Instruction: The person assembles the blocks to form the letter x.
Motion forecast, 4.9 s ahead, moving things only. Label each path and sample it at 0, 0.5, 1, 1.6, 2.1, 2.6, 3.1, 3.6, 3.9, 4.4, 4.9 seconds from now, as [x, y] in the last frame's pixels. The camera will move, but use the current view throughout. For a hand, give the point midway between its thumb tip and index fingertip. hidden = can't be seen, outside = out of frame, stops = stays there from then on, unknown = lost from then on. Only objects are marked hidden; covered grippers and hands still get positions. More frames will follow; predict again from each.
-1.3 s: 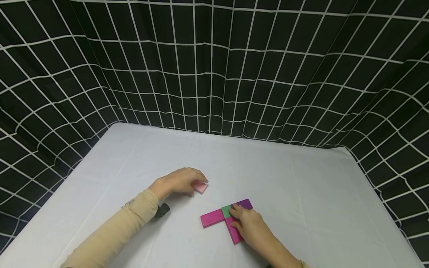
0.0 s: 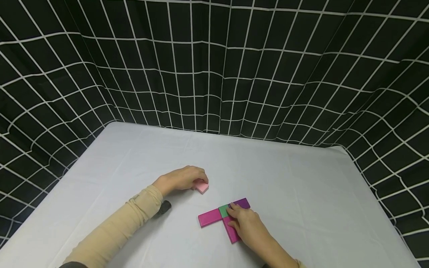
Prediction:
light pink rectangular block: [200, 186] [204, 188] [207, 190] [212, 192] [214, 193] [217, 195] [218, 197] stops
left hand: [205, 186] [208, 187] [212, 190] [216, 192] [219, 194] [221, 196] [223, 197] stops

